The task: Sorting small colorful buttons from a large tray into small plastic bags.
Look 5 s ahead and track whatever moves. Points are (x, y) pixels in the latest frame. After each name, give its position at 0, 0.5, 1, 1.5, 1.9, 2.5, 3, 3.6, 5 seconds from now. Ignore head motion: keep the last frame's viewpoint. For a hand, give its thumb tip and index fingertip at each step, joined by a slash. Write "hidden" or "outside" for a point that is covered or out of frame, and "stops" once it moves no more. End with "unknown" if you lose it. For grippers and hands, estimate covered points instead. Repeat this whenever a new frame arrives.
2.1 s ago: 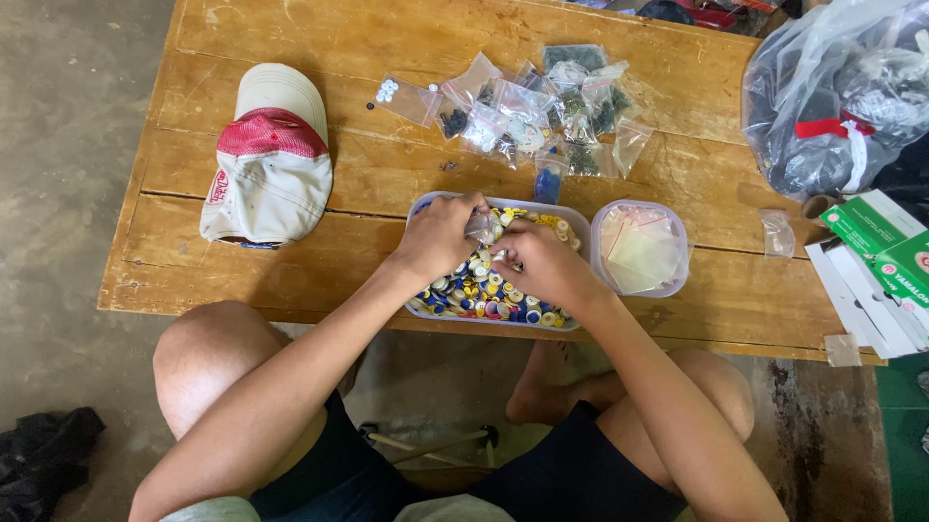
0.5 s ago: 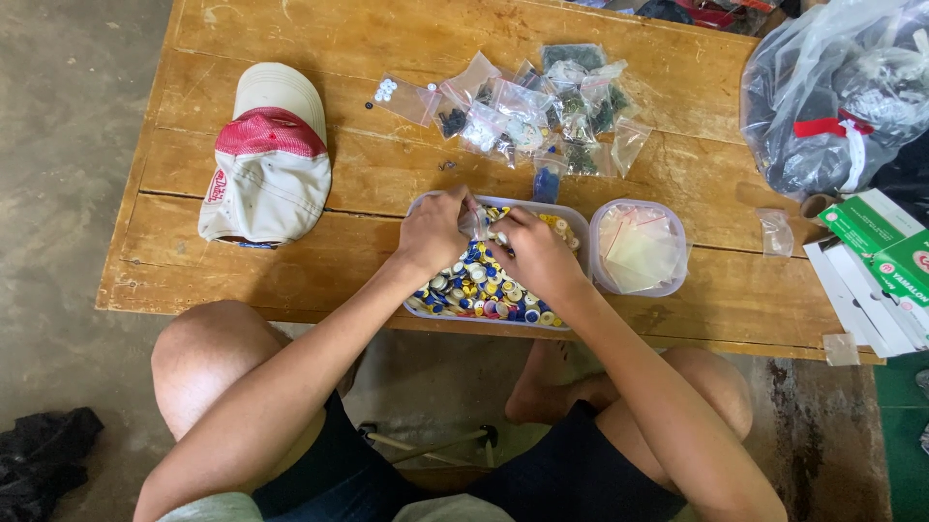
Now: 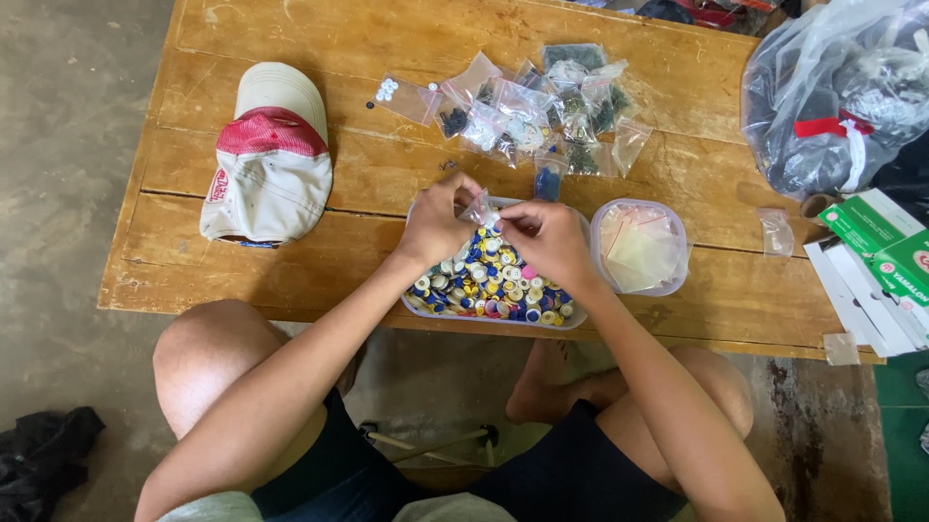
small clear zip bag: (480, 212) (481, 198) (483, 201) (487, 217) (493, 219) (489, 210) (482, 196) (480, 194) (478, 185)
pinch of white buttons: (492, 219) (504, 208) (512, 199) (503, 217) (515, 213) hidden hidden hidden hidden
left hand: (481, 221)/(485, 195) (493, 212)/(489, 183) (497, 212)/(492, 185) (484, 234)/(495, 206) (509, 242)/(509, 201) (520, 225)/(512, 198) (488, 184)/(490, 188) (501, 199)/(474, 190) (480, 184)/(483, 211)
right hand: (503, 226)/(495, 215) (518, 216)/(509, 201) (518, 209)/(512, 199) (509, 226)/(501, 217) (512, 221)/(507, 198) (507, 216)/(503, 202) (531, 248)/(531, 233) (541, 262)/(542, 248) (480, 265)/(471, 257)

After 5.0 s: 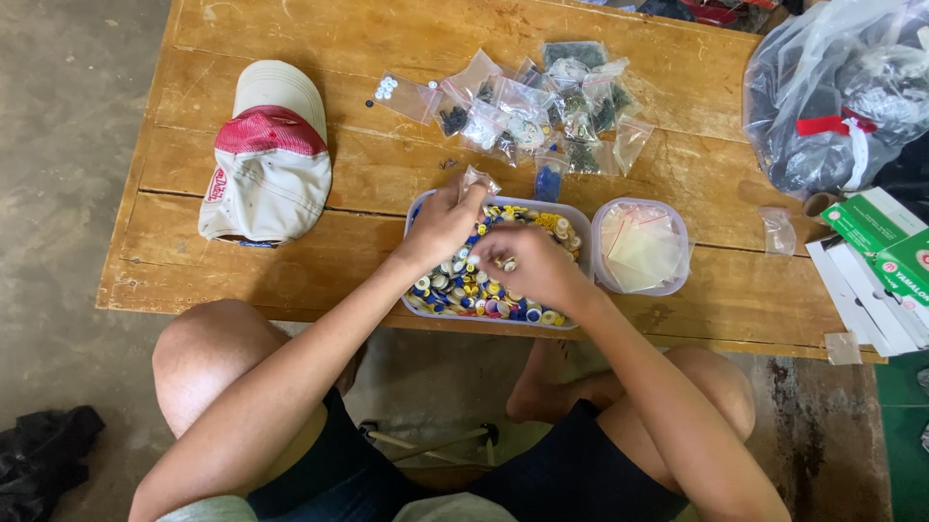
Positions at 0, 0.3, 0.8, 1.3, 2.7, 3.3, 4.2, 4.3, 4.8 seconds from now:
small clear zip bag: (478, 184) (480, 180) (475, 187) (491, 204) (485, 196) (499, 233) (475, 208) stops
pinch of white buttons: (508, 264) (508, 208) (522, 193) (530, 188) hidden hidden hidden hidden hidden
left hand: (479, 183)/(483, 210) (500, 170)/(503, 190) (503, 209)/(504, 183) (519, 210)/(509, 203) (511, 205)/(505, 206) (497, 266)/(499, 237) (479, 221)/(477, 212) stops
right hand: (480, 264)/(471, 257) (513, 217)/(508, 199) (530, 199)/(527, 188) (534, 195)/(533, 184) (537, 199)/(534, 173) (521, 230)/(516, 222) (509, 220)/(505, 212) (509, 220)/(501, 212) (499, 225)/(494, 219)

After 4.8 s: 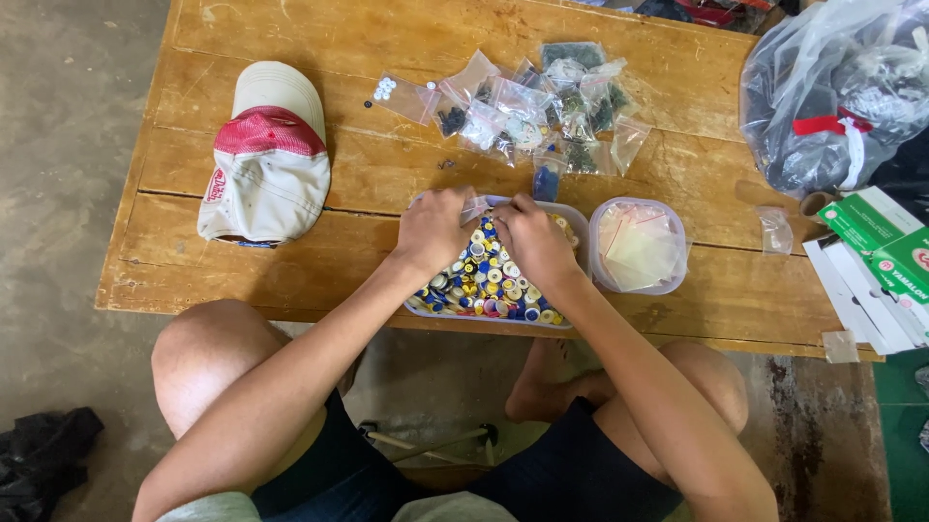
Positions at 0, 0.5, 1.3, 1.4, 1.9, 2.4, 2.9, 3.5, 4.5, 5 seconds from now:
small clear zip bag: (473, 209) (472, 205) (474, 199) (473, 196) (472, 188) (471, 188) (485, 207) (483, 210) (465, 227) (466, 225)
pinch of white buttons: hidden (491, 214) (506, 199) (500, 202) (505, 198) (512, 189) (502, 194) (502, 200) (479, 219) hidden
left hand: (477, 222)/(474, 211) (484, 216)/(484, 201) (486, 205)/(494, 194) (487, 203)/(495, 194) (495, 199)/(499, 183) (498, 189)/(490, 193) (510, 220)/(489, 213) (511, 223)/(493, 213) (491, 246)/(480, 223) (496, 241)/(484, 219)
right hand: (498, 224)/(493, 219) (506, 223)/(496, 212) (517, 203)/(511, 194) (512, 208)/(505, 196) (508, 201)/(504, 191) (519, 195)/(512, 180) (508, 205)/(504, 188) (507, 207)/(500, 194) (489, 222)/(479, 212) (493, 233)/(480, 216)

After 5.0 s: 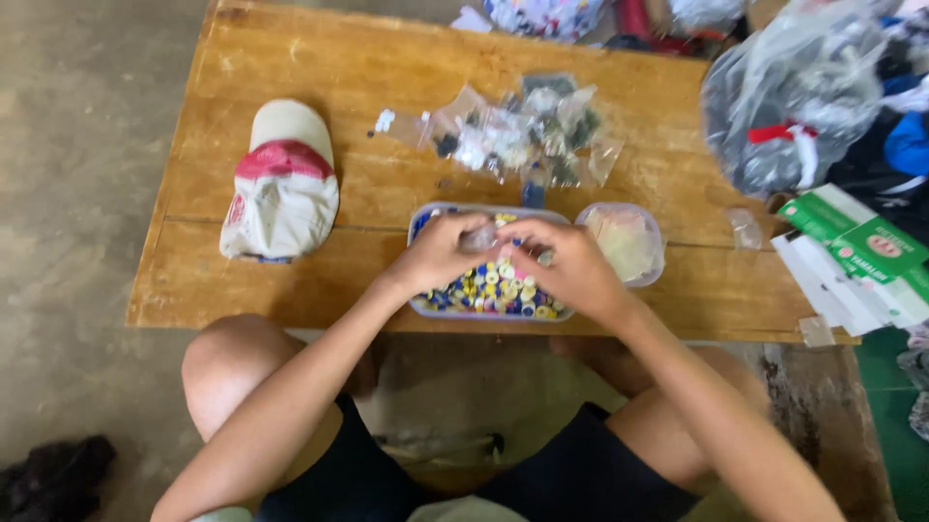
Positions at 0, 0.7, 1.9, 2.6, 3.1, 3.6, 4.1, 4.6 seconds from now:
small clear zip bag: (479, 238) (472, 198) (478, 242) (480, 245) (488, 250) stops
left hand: (509, 255)/(497, 232) (490, 207)/(489, 200) (486, 256)/(492, 226) (488, 262)/(491, 232) (495, 276)/(498, 239) (494, 276)/(507, 238) (495, 271)/(508, 245) (501, 268)/(509, 245)
right hand: (508, 249)/(495, 231) (523, 268)/(514, 250) (519, 259)/(513, 254) (524, 250)/(522, 240) (521, 272)/(514, 256) (509, 284)/(508, 267) (513, 271)/(507, 264) (512, 266)/(510, 256)

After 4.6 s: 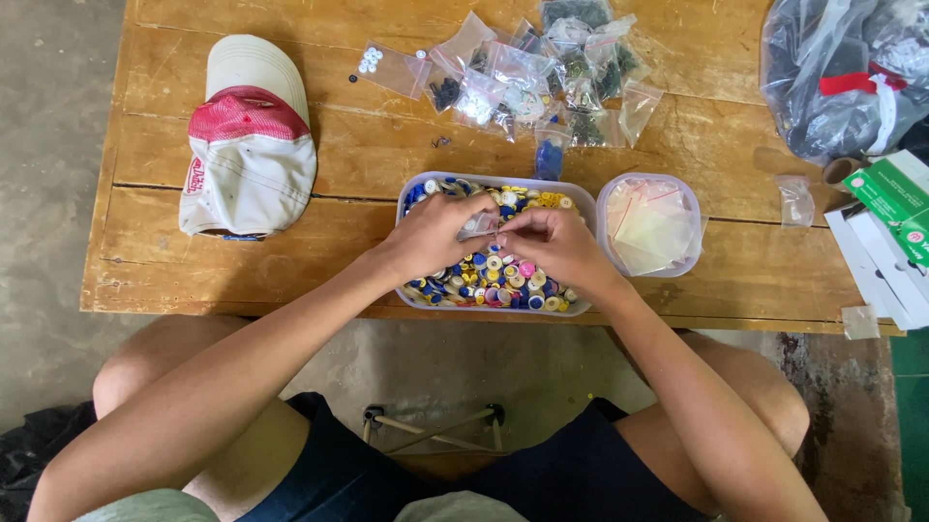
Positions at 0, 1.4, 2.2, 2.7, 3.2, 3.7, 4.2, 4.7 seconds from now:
small clear zip bag: (479, 226) (471, 218) (475, 227) (477, 228) (476, 225) (461, 203) (455, 251) (447, 247)
pinch of white buttons: hidden (503, 230) (488, 227) (521, 212) hidden hidden hidden hidden
left hand: (489, 244)/(497, 218) (481, 226)/(487, 220) (499, 244)/(498, 232) (503, 252)/(499, 231) (507, 252)/(498, 230) (483, 203)/(475, 186) (455, 269)/(465, 244) (446, 263)/(453, 242)
right hand: (500, 242)/(498, 231) (506, 237)/(508, 232) (499, 232)/(494, 221) (532, 218)/(507, 197) (496, 230)/(491, 214) (498, 239)/(500, 222) (501, 257)/(499, 250) (498, 251)/(495, 246)

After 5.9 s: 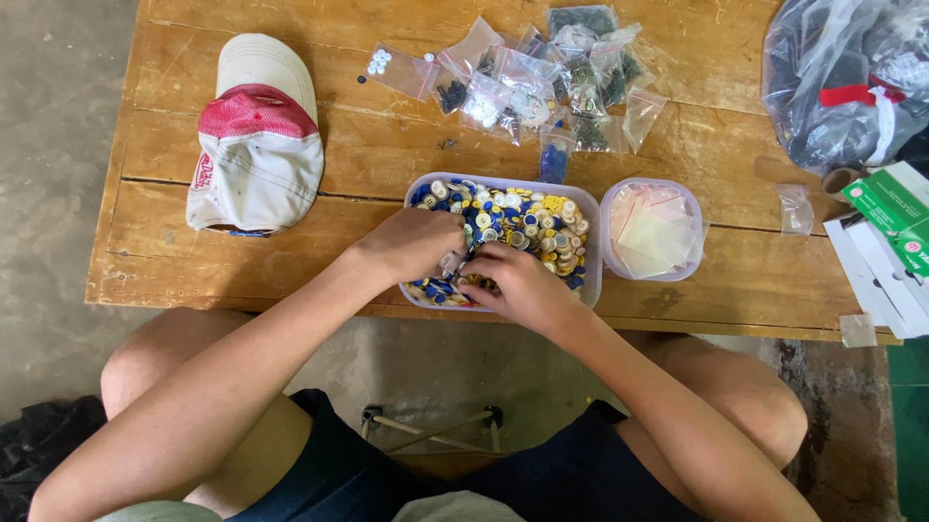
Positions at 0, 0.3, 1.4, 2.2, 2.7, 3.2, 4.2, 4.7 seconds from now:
small clear zip bag: (450, 264) (451, 265) (463, 215) (459, 200) (473, 219) (476, 204) (483, 224) (482, 228)
pinch of white buttons: hidden hidden (492, 231) (495, 222) (502, 225) (505, 215) (501, 224) hidden
left hand: (439, 272)/(448, 257) (436, 271)/(447, 258) (480, 232)/(483, 220) (484, 212)/(495, 203) (476, 226)/(496, 223) (504, 231)/(516, 179) (510, 254)/(516, 196) (510, 256)/(515, 199)
right hand: (465, 286)/(461, 276) (468, 289)/(465, 280) (506, 236)/(496, 229) (501, 221)/(495, 209) (510, 219)/(497, 211) (513, 213)/(505, 202) (506, 221)/(497, 207) (507, 224)/(492, 213)

